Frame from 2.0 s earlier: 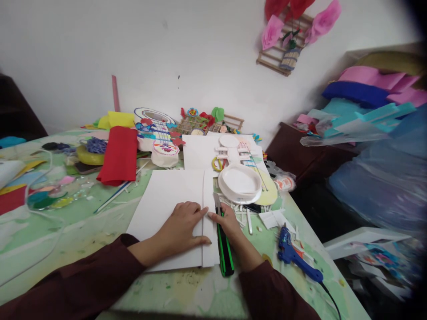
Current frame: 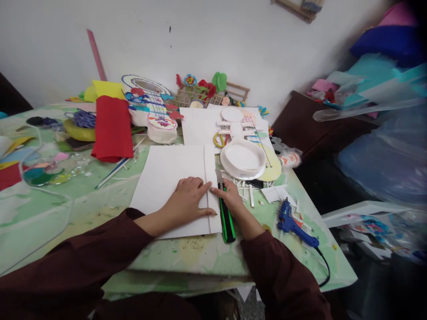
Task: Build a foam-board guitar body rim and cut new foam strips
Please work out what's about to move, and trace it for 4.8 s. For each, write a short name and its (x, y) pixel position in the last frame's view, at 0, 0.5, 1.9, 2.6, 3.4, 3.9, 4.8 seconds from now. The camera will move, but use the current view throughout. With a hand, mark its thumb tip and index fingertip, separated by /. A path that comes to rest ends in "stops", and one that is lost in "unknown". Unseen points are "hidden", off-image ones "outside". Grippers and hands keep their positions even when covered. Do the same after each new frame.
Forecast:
white foam board sheet: (175, 186) (175, 186) (175, 201) (179, 185) (185, 93) (211, 125) (191, 146)
green and black utility knife: (225, 212) (225, 212) (226, 214) (240, 200) (234, 198) (209, 214) (252, 229)
narrow white foam strip: (211, 189) (212, 190) (213, 197) (217, 180) (143, 112) (181, 153) (178, 182)
left hand: (215, 213)/(212, 185) (214, 212)/(211, 185) (209, 166)/(222, 160) (207, 147)/(210, 145) (148, 122)/(159, 122) (184, 151)/(193, 149) (142, 162)/(138, 154)
right hand: (211, 189)/(213, 184) (211, 189)/(213, 185) (212, 190)/(213, 179) (250, 171)/(236, 166) (242, 170)/(242, 170) (206, 178)/(216, 176) (224, 197)/(228, 184)

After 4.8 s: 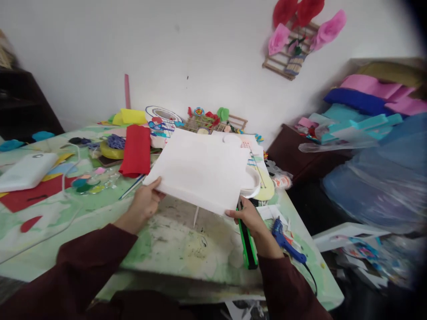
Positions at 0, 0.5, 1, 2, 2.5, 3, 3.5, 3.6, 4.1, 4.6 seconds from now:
white foam board sheet: (201, 169) (193, 193) (188, 200) (183, 197) (182, 196) (181, 197) (180, 192) stops
green and black utility knife: (246, 238) (247, 248) (243, 242) (242, 234) (241, 235) (239, 231) (184, 207) (172, 210) (158, 216) (156, 217)
narrow white foam strip: (189, 196) (187, 221) (186, 226) (179, 224) (178, 224) (177, 225) (173, 225) (172, 225) hidden hidden
left hand: (162, 179)/(159, 173) (154, 203)/(151, 195) (151, 232)/(164, 222) (149, 228)/(162, 220) (147, 229)/(162, 220) (146, 240)/(160, 228) (151, 239)/(160, 228) (149, 239)/(159, 229) (150, 240)/(157, 236) (150, 238)/(156, 235)
right hand: (225, 211)/(229, 200) (225, 228)/(224, 216) (222, 224)/(223, 216) (224, 225)/(223, 219) (225, 227)/(225, 222) (224, 223)/(226, 222) (174, 208)/(179, 211) (164, 211)/(168, 213) (156, 217)/(155, 220) (154, 218)/(154, 222)

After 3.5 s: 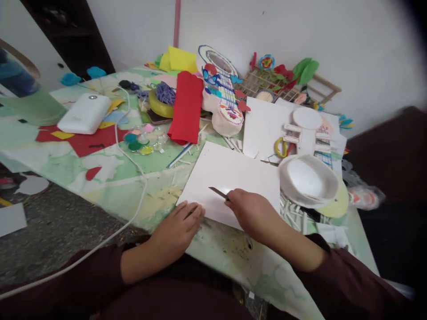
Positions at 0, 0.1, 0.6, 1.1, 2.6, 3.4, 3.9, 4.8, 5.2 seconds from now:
white foam board sheet: (232, 180) (233, 179) (234, 180) (235, 180) (239, 187) (238, 184) (235, 184) (238, 183) (238, 181)
green and black utility knife: (239, 206) (223, 202) (205, 202) (203, 203) (237, 215) (250, 207) (251, 206) (218, 201) (209, 202)
narrow white foam strip: (220, 217) (218, 217) hidden hidden (227, 220) (230, 229) (229, 220) (229, 223) (231, 225)
left hand: (196, 225)/(205, 214) (194, 225)/(204, 215) (195, 226)/(201, 222) (195, 225)/(201, 221) (196, 224)/(208, 214) (196, 229)/(208, 220) (195, 225)/(208, 215) stops
right hand: (227, 203)/(231, 207) (215, 201)/(217, 204) (204, 204)/(201, 206) (202, 204)/(200, 207) (236, 217)/(232, 219) (231, 196)/(234, 203) (232, 194)/(236, 202) (211, 202)/(212, 204) (206, 207)/(205, 207)

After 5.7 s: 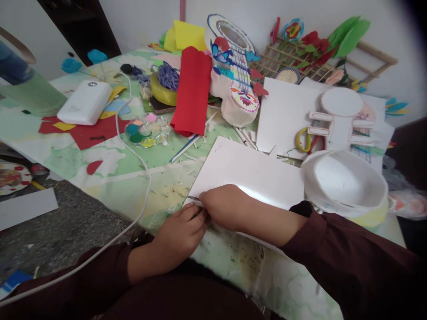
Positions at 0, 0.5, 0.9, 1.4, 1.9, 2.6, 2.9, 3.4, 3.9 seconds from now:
white foam board sheet: (249, 183) (249, 187) (249, 188) (249, 189) stops
green and black utility knife: (212, 204) (243, 217) (260, 228) (268, 233) (267, 232) (310, 256) (317, 263) (322, 265) (324, 263)
narrow white foam strip: (240, 232) (231, 225) (232, 224) (232, 222) (232, 223) (233, 223) (234, 223) (234, 222) (232, 220)
left hand: (204, 225)/(209, 221) (204, 226)/(213, 216) (216, 231)/(216, 220) (224, 228)/(224, 215) (222, 226)/(223, 215) (223, 226)/(220, 216) (232, 234)/(219, 226) (239, 239)/(251, 232) (236, 231)/(249, 228)
right hand: (208, 210)/(209, 211) (240, 220)/(235, 222) (253, 229)/(246, 228) (251, 230)/(245, 228) (250, 228)/(244, 227) (292, 247)/(286, 247) (295, 249)/(289, 249) stops

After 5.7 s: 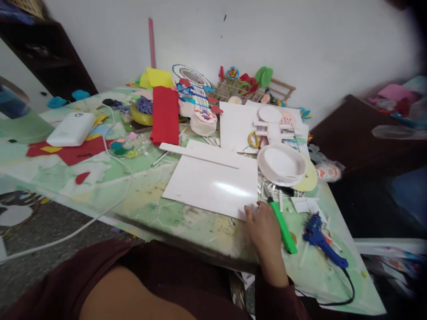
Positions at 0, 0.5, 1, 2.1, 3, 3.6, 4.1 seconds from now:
white foam board sheet: (215, 180) (210, 183) (219, 156) (248, 135) (249, 130) (288, 119) (282, 124)
narrow white foam strip: (199, 156) (195, 154) (190, 127) (212, 148) (203, 144) (219, 165) (235, 181)
right hand: (251, 207)/(258, 205) (252, 197)/(247, 191) (251, 201)/(252, 189) (261, 169)/(266, 163) (275, 154)/(275, 150) (283, 163)/(287, 157) (279, 163)/(283, 157)

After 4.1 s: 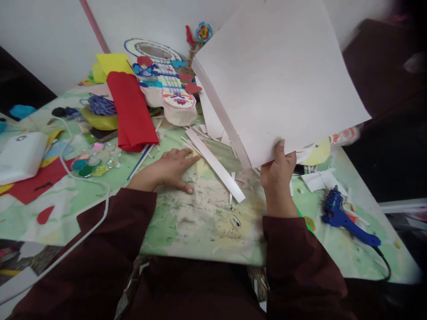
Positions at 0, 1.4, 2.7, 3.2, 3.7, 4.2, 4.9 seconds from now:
white foam board sheet: (277, 84) (208, 127) (208, 125) hidden (324, 85) (293, 117) (303, 112)
green and black utility knife: (300, 216) (300, 216) (309, 206) hidden hidden hidden hidden
left hand: (189, 193)/(200, 157) (160, 120)/(161, 117) (160, 128)/(154, 122) unknown
right hand: (281, 140)/(286, 131) (247, 149)/(247, 146) (302, 204)/(297, 200) unknown

